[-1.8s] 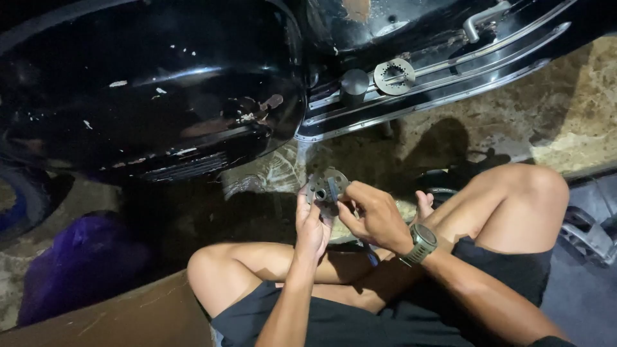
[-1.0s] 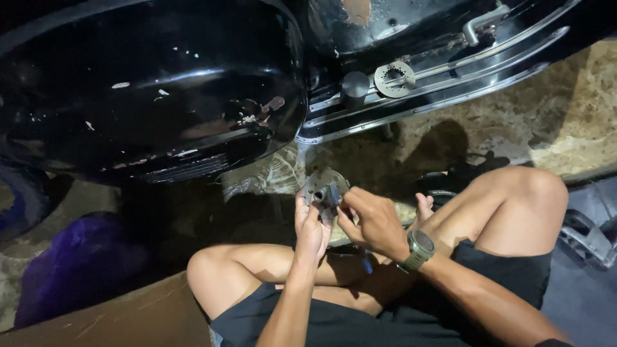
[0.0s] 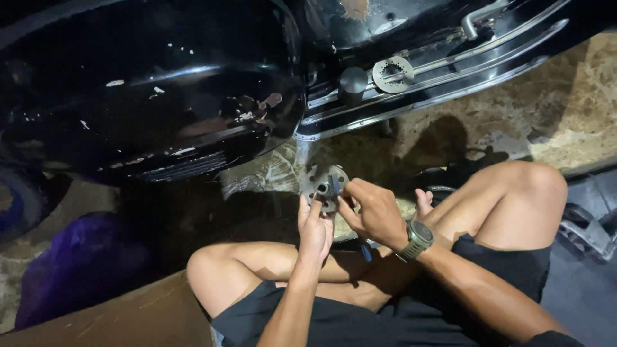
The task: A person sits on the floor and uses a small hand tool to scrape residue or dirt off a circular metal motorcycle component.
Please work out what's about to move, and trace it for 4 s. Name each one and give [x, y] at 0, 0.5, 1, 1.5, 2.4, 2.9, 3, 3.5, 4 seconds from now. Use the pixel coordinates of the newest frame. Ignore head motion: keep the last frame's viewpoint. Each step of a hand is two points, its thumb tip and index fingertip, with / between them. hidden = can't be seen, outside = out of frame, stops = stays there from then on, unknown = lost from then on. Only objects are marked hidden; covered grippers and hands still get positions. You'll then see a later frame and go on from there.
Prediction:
small blue-handled brush: [351, 219] [350, 228] [353, 218] [350, 224] [349, 219] [347, 232] [348, 229] [349, 223] [345, 231]
left hand: [322, 195]/[316, 182] [324, 195]/[316, 182] [328, 196]/[318, 188] [320, 196]/[316, 184] [322, 199]/[317, 187] [321, 198]/[319, 185] [320, 199]/[319, 186] [319, 197]/[328, 191] [320, 196]/[329, 194]

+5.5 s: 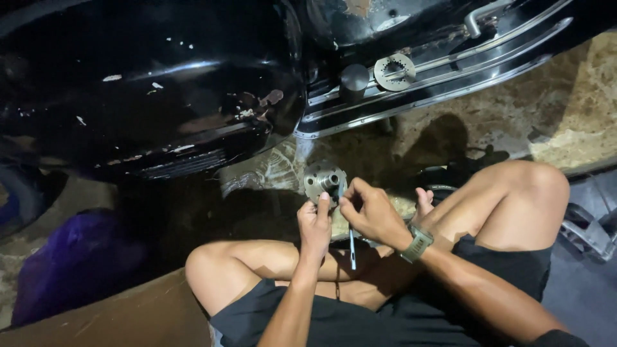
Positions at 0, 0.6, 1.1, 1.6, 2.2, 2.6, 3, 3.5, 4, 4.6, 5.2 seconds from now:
round perforated metal plate with central hub: [325, 183] [322, 183] [322, 185] [324, 186] [326, 188] [327, 188] [330, 189] [331, 191] [331, 191] [332, 192] [330, 197]
small blue-handled brush: [348, 224] [359, 216] [363, 205] [371, 197] [373, 187] [371, 184] [368, 180] [363, 174] stops
left hand: [326, 197]/[332, 215] [315, 195]/[323, 209] [317, 196]/[329, 194] [319, 198]/[330, 196] [323, 199]/[331, 198] [323, 201]/[332, 192] [325, 202]/[330, 187] [325, 202]/[328, 187] [324, 201]/[325, 188] [327, 197]/[328, 185] [325, 196]/[327, 190]
right hand: [344, 204]/[349, 204] [344, 197]/[345, 194] [350, 199]/[350, 194] [359, 194]/[354, 194] [360, 184]/[357, 188] [359, 184]/[353, 185] [359, 185]/[354, 188] [362, 184]/[355, 184] [360, 184]/[351, 186] [364, 181]/[356, 182] [358, 183]/[354, 188]

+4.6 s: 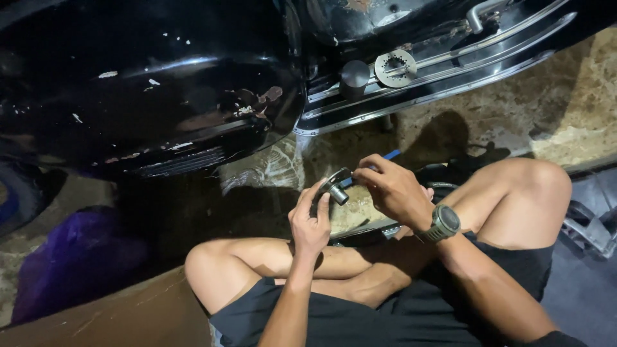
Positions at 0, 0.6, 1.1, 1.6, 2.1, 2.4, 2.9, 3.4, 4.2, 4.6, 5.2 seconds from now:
left hand: [328, 194]/[328, 182] [325, 192]/[327, 187] [323, 195]/[327, 186] [330, 204]/[328, 183] [327, 201]/[321, 181] [325, 198]/[324, 175] [334, 206]/[327, 171] [332, 202]/[324, 182] [327, 198]/[328, 183] [326, 196]/[331, 184] [324, 189]/[337, 186]

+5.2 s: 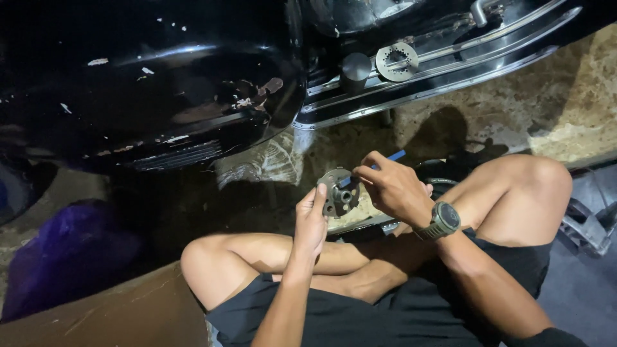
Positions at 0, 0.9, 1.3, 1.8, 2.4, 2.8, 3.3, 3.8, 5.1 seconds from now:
small blue-handled brush: [372, 169] [364, 175] [366, 172] [367, 172] [365, 171] [365, 170] [357, 175] stops
left hand: [323, 186]/[336, 183] [311, 185]/[330, 165] [310, 192]/[331, 164] [318, 194]/[331, 166] [317, 192]/[332, 169] stops
right hand: [364, 181]/[365, 182] [357, 186]/[358, 186] [359, 186]/[361, 184] [360, 182]/[361, 184] [358, 181]/[359, 182] [360, 183]/[358, 183] [351, 189]/[352, 192] [354, 186]/[353, 190] [355, 180]/[351, 183]

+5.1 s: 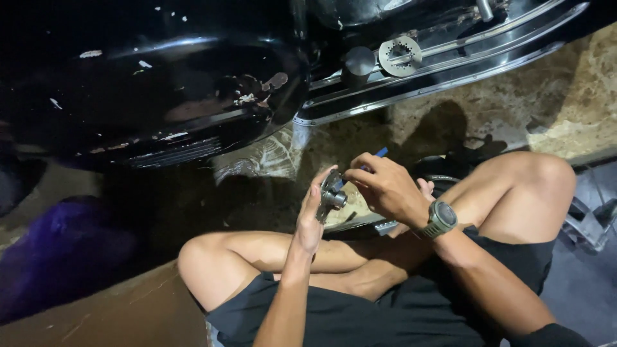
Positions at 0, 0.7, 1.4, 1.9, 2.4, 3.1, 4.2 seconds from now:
round perforated metal plate with central hub: [331, 195] [328, 194] [326, 196] [325, 196] [320, 190] [318, 189] [315, 187]
small blue-handled brush: [361, 169] [356, 171] [364, 182] [367, 193] [371, 202] [368, 205] [363, 219]
left hand: [314, 188]/[333, 168] [302, 182]/[326, 165] [292, 183]/[324, 167] [291, 178]/[320, 167] [284, 174]/[320, 162] stops
right hand: [356, 179]/[352, 181] [350, 179]/[341, 180] [358, 185]/[355, 185] [359, 189]/[360, 193] [362, 195]/[361, 198] [356, 200]/[359, 199] [349, 214]/[353, 206]

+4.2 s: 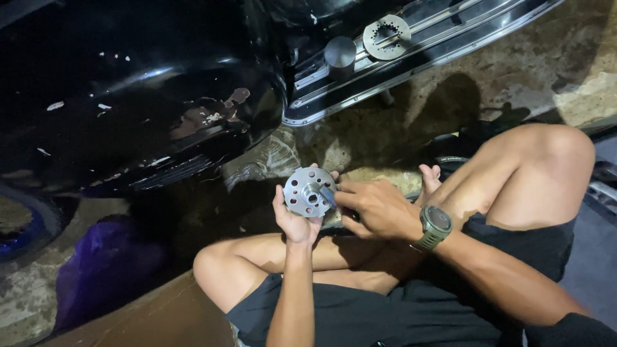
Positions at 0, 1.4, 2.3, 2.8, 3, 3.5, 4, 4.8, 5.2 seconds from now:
round perforated metal plate with central hub: [310, 192] [313, 192] [316, 190] [314, 189] [316, 191] [317, 191] [317, 192] [319, 193] [323, 195]
small blue-handled brush: [359, 221] [355, 225] [355, 220] [356, 229] [357, 217] [357, 230] [356, 217] [359, 185] [358, 181]
left hand: [274, 188]/[312, 164] [280, 188]/[311, 162] [282, 187]/[306, 161] [279, 186]/[304, 158] [281, 188]/[308, 162] [282, 186]/[311, 160] [283, 184]/[313, 160] [289, 187]/[318, 160] [291, 179]/[328, 182]
right hand: [345, 217]/[347, 209] [340, 213]/[344, 210] [337, 202]/[345, 200] [338, 215]/[342, 210] [339, 203]/[344, 200] [340, 213]/[345, 210] [338, 203]/[344, 199] [352, 192]/[350, 190] [345, 188]/[339, 185]

